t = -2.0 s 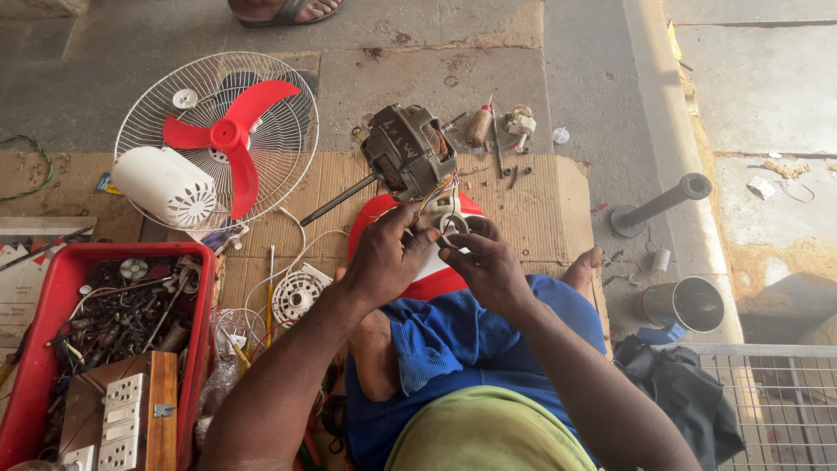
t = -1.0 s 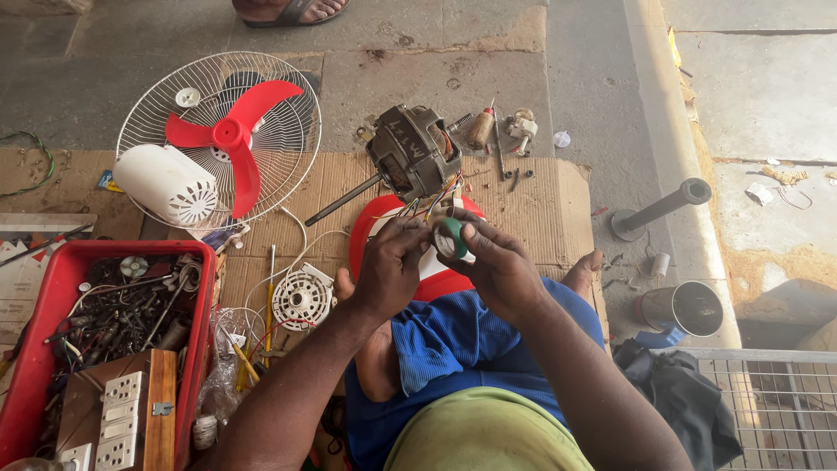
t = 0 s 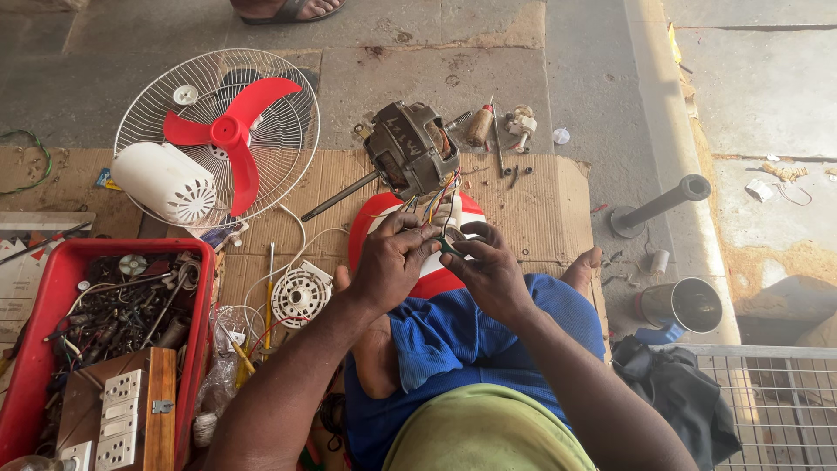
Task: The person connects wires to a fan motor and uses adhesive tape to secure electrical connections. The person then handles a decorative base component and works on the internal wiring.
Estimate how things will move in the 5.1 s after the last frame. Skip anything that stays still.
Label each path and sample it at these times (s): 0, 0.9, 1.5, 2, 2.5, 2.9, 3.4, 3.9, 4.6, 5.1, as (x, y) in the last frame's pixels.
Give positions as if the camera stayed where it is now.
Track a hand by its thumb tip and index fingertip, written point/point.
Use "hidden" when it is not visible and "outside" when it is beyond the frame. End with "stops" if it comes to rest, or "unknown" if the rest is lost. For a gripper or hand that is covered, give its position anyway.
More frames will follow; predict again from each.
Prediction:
green electrical tape roll: (450, 243) (444, 257) (438, 216) (444, 229) (441, 252) (429, 250) (432, 221) (444, 240) (432, 233) (441, 225)
left hand: (437, 245)/(438, 232) (425, 244)/(432, 235) (425, 237)/(425, 235) (424, 224)/(419, 232) (423, 239)/(424, 235) (414, 241)/(416, 237) (421, 237)/(426, 236) (424, 247)/(422, 221) (417, 239)/(421, 230) (426, 236)/(426, 245)
right hand: (445, 261)/(449, 248) (445, 265)/(440, 259) (467, 237)/(461, 216) (439, 259)/(439, 239) (439, 267)/(446, 255) (452, 248)/(455, 217) (445, 254)/(447, 227) (438, 262)/(445, 250) (473, 230)/(466, 207) (439, 260)/(440, 237)

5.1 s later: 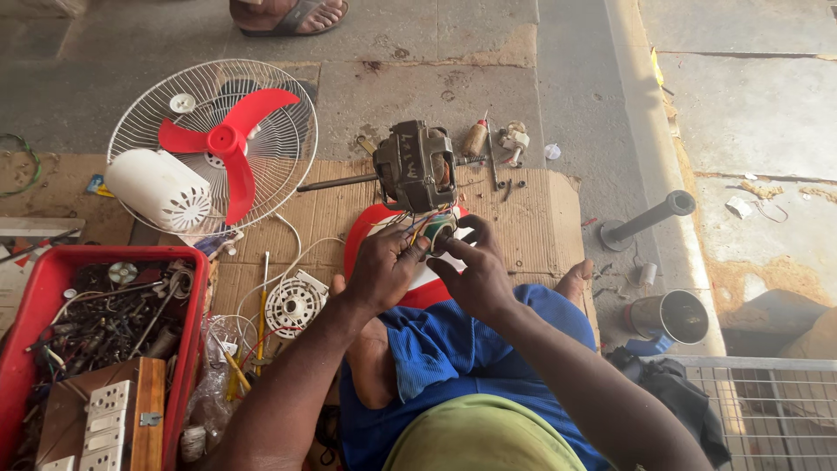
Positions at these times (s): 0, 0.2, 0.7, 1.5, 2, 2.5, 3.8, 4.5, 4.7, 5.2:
green electrical tape roll: (438, 230) (445, 242) (439, 262) (442, 234) (448, 260) (440, 231) (450, 257) stops
left hand: (424, 241)/(423, 250) (428, 254)/(422, 220) (422, 242)/(421, 233) (431, 242)/(433, 242) (435, 245)/(433, 240) (433, 259)/(436, 245) (427, 248)/(434, 242) (442, 253)/(446, 241) (439, 249)/(446, 239) (438, 242)/(441, 236)
right hand: (435, 265)/(437, 242) (441, 265)/(446, 249) (437, 278)/(442, 262) (437, 272)/(439, 249) (446, 275)/(451, 258) (468, 257)/(439, 221) (451, 270)/(450, 261) (436, 274)/(438, 233) (432, 274)/(436, 238) (439, 257)/(442, 244)

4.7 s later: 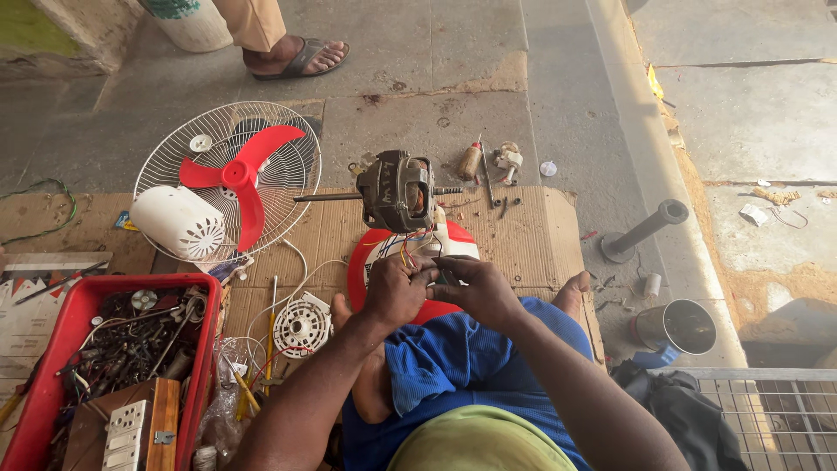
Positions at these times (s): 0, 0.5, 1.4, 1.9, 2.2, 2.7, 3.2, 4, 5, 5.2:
green electrical tape roll: (446, 276) (450, 280) hidden hidden (537, 366) stops
left hand: (436, 271)/(442, 262) (435, 265)/(438, 259) (437, 265)/(435, 260) (440, 275)/(438, 267) (424, 272)/(425, 260) (407, 256)/(412, 255) (405, 262)/(417, 256) (416, 265)/(419, 267) (425, 266)/(421, 249) (431, 280)/(412, 235)
right hand: (430, 295)/(433, 261) (436, 279)/(439, 267) (506, 365)/(506, 353) (470, 316)/(454, 298) (446, 263)/(425, 255) (429, 265)/(426, 252) (435, 271)/(432, 255) (434, 268)/(433, 255) (441, 259)/(436, 253) (444, 258)/(441, 252)

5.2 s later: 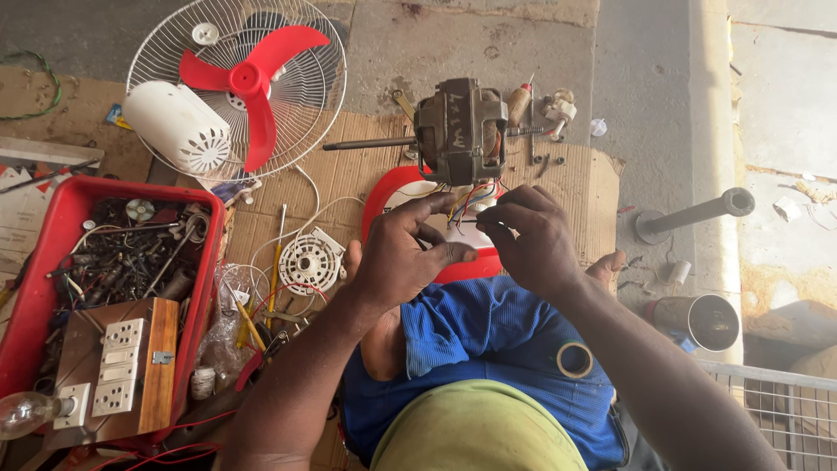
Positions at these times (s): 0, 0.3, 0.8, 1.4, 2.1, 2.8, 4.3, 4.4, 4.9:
left hand: (471, 252)/(456, 195) (451, 213)/(453, 201) (450, 214)/(451, 195) (408, 208)/(406, 200) (429, 204)/(425, 196) (377, 180)/(382, 175) (435, 191)/(440, 200) (436, 189)/(443, 199) (439, 195)/(447, 195)
right hand: (486, 226)/(483, 218) (482, 222)/(483, 201) (491, 205)/(479, 205) (496, 212)/(488, 214) (510, 207)/(512, 195) (532, 210)/(521, 191) (466, 207)/(460, 198) (496, 206)/(489, 189) (459, 202)/(453, 201)

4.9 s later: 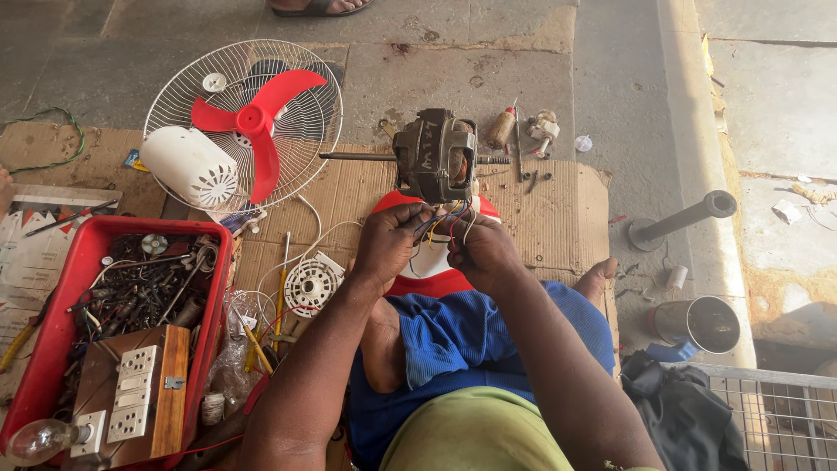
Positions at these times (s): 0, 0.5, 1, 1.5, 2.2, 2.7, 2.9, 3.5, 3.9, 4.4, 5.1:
left hand: (429, 213)/(437, 213) (413, 212)/(420, 206) (414, 208)/(416, 207) (415, 212)/(418, 210) (432, 221)/(434, 216) (440, 217)/(439, 213) (443, 222)/(441, 218) (453, 233)/(456, 219) (447, 241)/(455, 220) (432, 224)/(431, 213) (439, 223)/(444, 219)
right hand: (449, 219)/(443, 218) (459, 216)/(456, 211) (489, 223)/(483, 213) (461, 235)/(454, 219) (461, 226)/(457, 226) (459, 221)/(458, 213) (459, 226)/(458, 219) (465, 236)/(454, 219) (456, 229)/(450, 220) (460, 222)/(457, 217) (461, 220)/(469, 208)

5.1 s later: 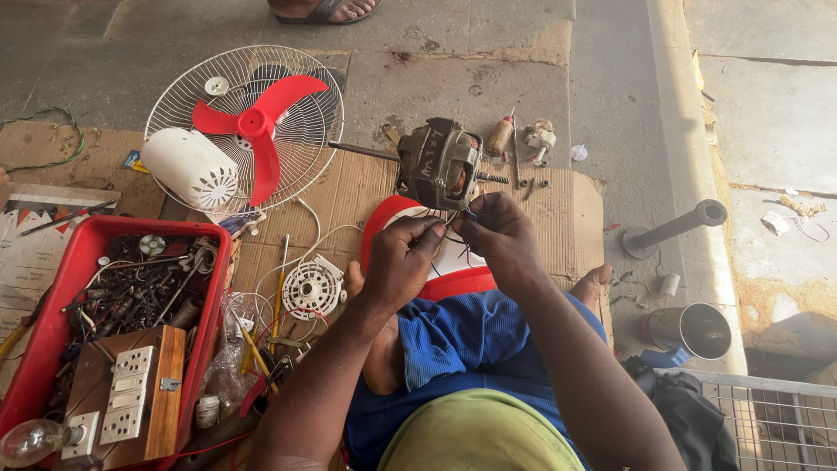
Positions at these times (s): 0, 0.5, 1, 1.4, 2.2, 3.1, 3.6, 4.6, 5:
left hand: (441, 226)/(445, 222) (437, 230)/(442, 218) (426, 227)/(428, 216) (426, 232)/(431, 223) (445, 229)/(446, 228) (448, 234)/(451, 226) (450, 229)/(451, 229) (445, 234)/(443, 225) (489, 244)/(486, 217)
right hand: (462, 223)/(471, 212) (491, 201)/(478, 206) (446, 227)/(443, 223) (444, 238)/(440, 229) (451, 228)/(447, 223) (462, 230)/(458, 222) (473, 230)/(474, 227) (477, 223)/(480, 213) (490, 227)/(490, 219)

